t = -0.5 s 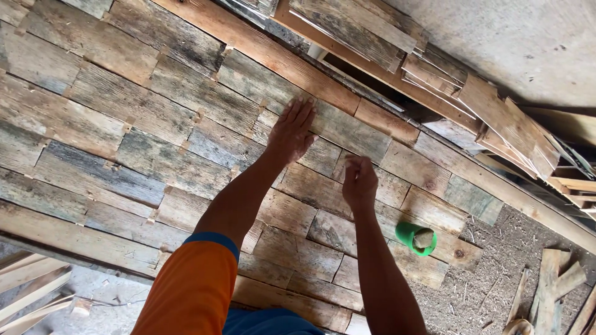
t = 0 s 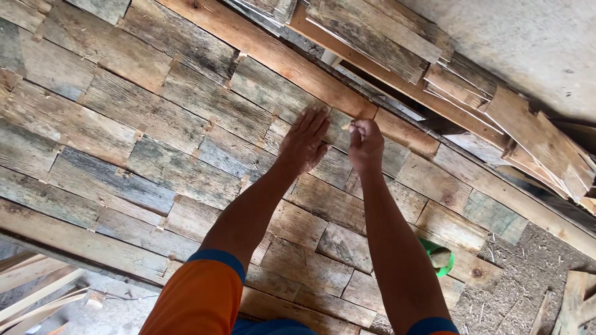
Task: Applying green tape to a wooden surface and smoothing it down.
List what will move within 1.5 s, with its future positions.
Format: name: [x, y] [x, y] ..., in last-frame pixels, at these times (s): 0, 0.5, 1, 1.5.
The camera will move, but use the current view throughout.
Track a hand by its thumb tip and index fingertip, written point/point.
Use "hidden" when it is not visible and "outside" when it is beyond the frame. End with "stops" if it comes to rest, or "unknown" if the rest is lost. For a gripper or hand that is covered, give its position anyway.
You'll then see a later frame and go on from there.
small piece of tan tape: [347, 126] [333, 109] [334, 106] [335, 102]
right hand: [353, 127]/[354, 124] [336, 106]/[336, 106] [335, 105]/[335, 104] [336, 100]/[342, 99]

